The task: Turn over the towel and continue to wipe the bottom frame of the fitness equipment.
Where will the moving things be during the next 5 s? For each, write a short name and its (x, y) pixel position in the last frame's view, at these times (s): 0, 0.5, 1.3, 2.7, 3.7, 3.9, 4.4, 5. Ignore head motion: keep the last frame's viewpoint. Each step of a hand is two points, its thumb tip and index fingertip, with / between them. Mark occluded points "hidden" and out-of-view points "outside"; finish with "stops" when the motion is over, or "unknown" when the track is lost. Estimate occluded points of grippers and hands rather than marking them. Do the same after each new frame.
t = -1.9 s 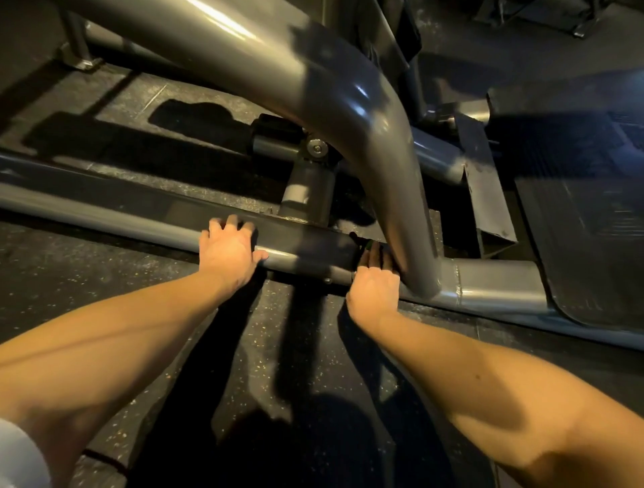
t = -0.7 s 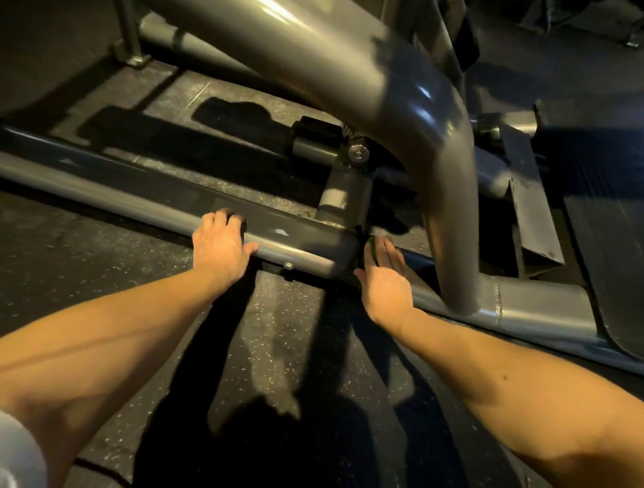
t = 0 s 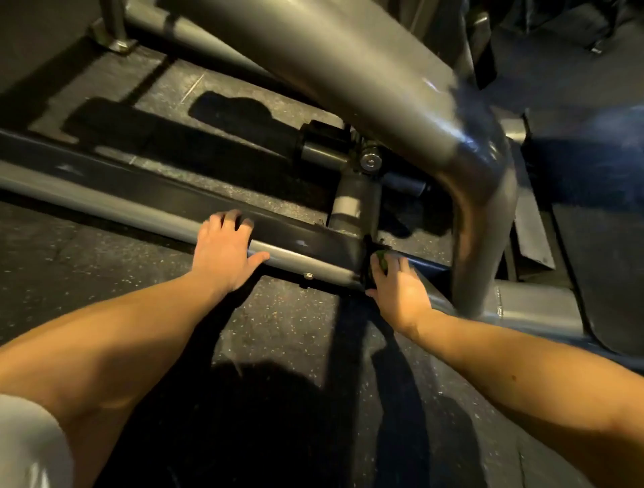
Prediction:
green and gray towel: (381, 263) (358, 261) (328, 239) (324, 268) (289, 225) (301, 225) (335, 271) (279, 307)
left hand: (268, 253)/(246, 225) (262, 255)/(246, 232) (271, 257)/(253, 242) (272, 257)/(254, 241) (271, 259)/(253, 243) (270, 259)/(254, 243) (289, 282)/(278, 261) (271, 303)/(258, 304)
right hand: (366, 288)/(377, 251) (350, 293)/(354, 254) (322, 249)/(326, 227) (329, 282)/(319, 257) (285, 241)/(284, 216) (288, 248)/(296, 216) (332, 269)/(345, 284) (280, 273)/(271, 286)

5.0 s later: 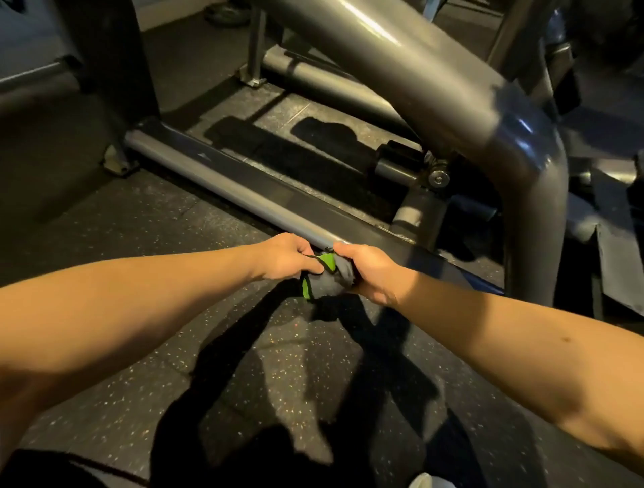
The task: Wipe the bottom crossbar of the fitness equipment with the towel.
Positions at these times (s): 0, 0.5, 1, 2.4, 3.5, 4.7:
green and gray towel: (327, 276) (318, 285) (313, 274) (315, 277) (317, 252) (323, 265)
left hand: (321, 270)/(310, 267) (323, 268)/(319, 272) (319, 271)/(313, 262) (309, 245)/(301, 246) (292, 237)/(283, 224) (337, 255)/(322, 255)
right hand: (334, 247)/(324, 259) (344, 274)/(330, 269) (328, 275)/(331, 264) (327, 284)/(331, 278) (351, 242)/(344, 245) (336, 251)/(324, 250)

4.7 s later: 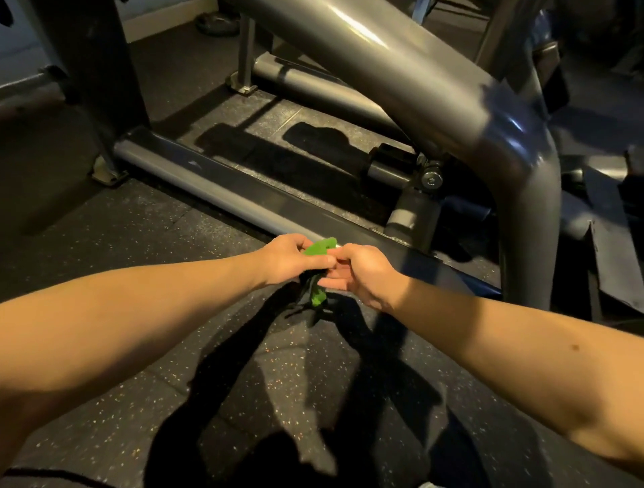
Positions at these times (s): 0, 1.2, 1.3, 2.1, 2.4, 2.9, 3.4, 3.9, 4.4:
green and gray towel: (318, 272) (400, 234) (402, 222) (415, 197) (398, 229) (426, 230) (390, 214) (368, 250) (313, 214)
left hand: (331, 262)/(317, 261) (344, 252)/(332, 224) (344, 252)/(333, 224) (337, 243)/(335, 218) (337, 245)/(335, 220) (337, 244)/(336, 219) (337, 244)/(338, 219) (310, 232)/(306, 219) (271, 214)/(253, 197)
right hand: (330, 257)/(319, 256) (399, 249)/(402, 234) (404, 233)/(407, 224) (401, 203)/(415, 193) (379, 248)/(389, 231) (403, 234)/(426, 227) (385, 226)/(383, 228) (360, 264)/(368, 242) (302, 215)/(320, 195)

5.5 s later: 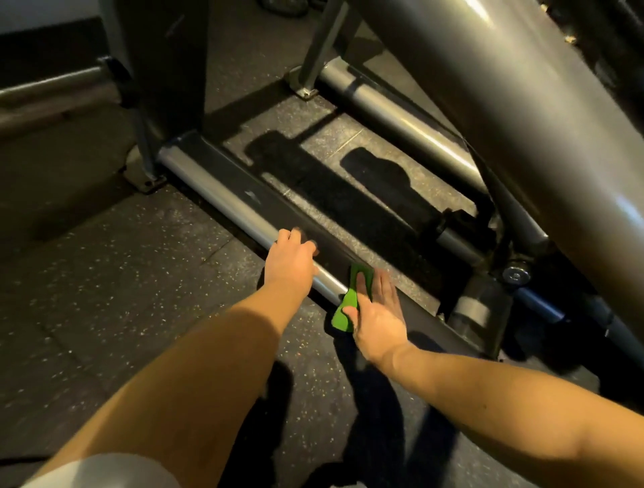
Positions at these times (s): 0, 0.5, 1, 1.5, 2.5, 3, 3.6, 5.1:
green and gray towel: (352, 297) (323, 251) (329, 265) (311, 269) (286, 231) (269, 208) (261, 204) (201, 195)
left hand: (314, 263)/(312, 243) (292, 250)/(287, 234) (281, 234)/(266, 211) (274, 237)/(266, 218) (237, 209)/(229, 190) (235, 209)/(224, 184) (234, 207)/(221, 183) (196, 176)/(182, 176)
right hand: (347, 301)/(361, 272) (322, 253)/(328, 233) (332, 264)/(333, 242) (314, 267)/(321, 241) (274, 243)/(282, 212) (249, 213)/(276, 189) (236, 224)/(274, 184) (268, 238)/(274, 217)

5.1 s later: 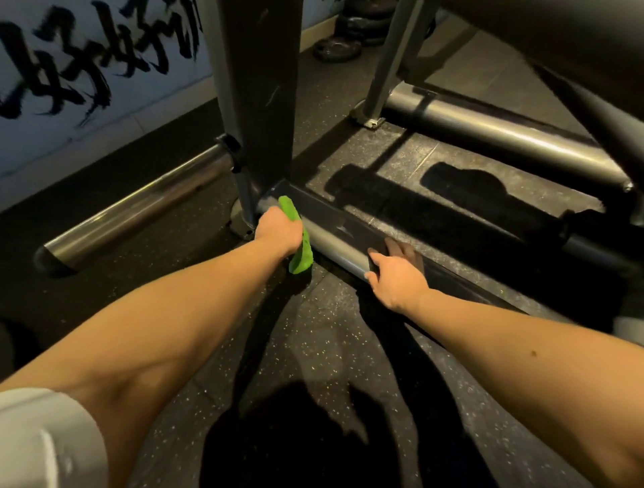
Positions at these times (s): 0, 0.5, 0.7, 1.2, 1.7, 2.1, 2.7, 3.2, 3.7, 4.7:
green and gray towel: (299, 236) (325, 215) (320, 211) (344, 229) (361, 243) (345, 221) (340, 224) (304, 206) (308, 209) (382, 243)
left hand: (294, 220)/(282, 222) (323, 213)/(313, 212) (316, 211)/(312, 202) (338, 231)/(333, 234) (355, 243)/(357, 242) (340, 220)/(337, 219) (336, 225)/(333, 226) (296, 201)/(291, 203) (315, 214)/(315, 204) (379, 253)/(384, 248)
right hand: (367, 271)/(369, 249) (370, 276)/(368, 249) (370, 274)/(370, 246) (370, 273)/(369, 244) (371, 275)/(366, 248) (372, 273)/(370, 244) (372, 275)/(371, 247) (376, 275)/(371, 248) (375, 274)/(369, 246) (417, 296)/(420, 258)

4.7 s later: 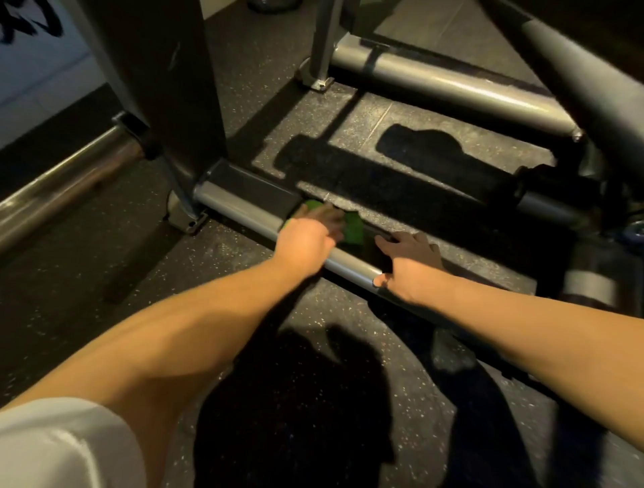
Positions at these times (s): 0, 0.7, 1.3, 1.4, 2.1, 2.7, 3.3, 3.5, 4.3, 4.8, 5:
green and gray towel: (337, 223) (355, 257) (259, 255) (251, 246) (171, 160) outside (153, 89) outside outside (177, 100) (178, 93)
left hand: (334, 234)/(340, 227) (348, 260)/(350, 260) (251, 231)/(250, 222) (240, 223)/(239, 214) (139, 129)/(153, 130) outside outside outside outside (106, 50)/(80, 23) (125, 76)/(96, 50)
right hand: (377, 278)/(378, 235) (362, 280)/(352, 261) (268, 229)/(249, 225) (258, 223)/(245, 221) (169, 135)/(165, 128) outside (145, 54)/(146, 40) outside outside (174, 88)/(182, 76) (180, 82)/(187, 70)

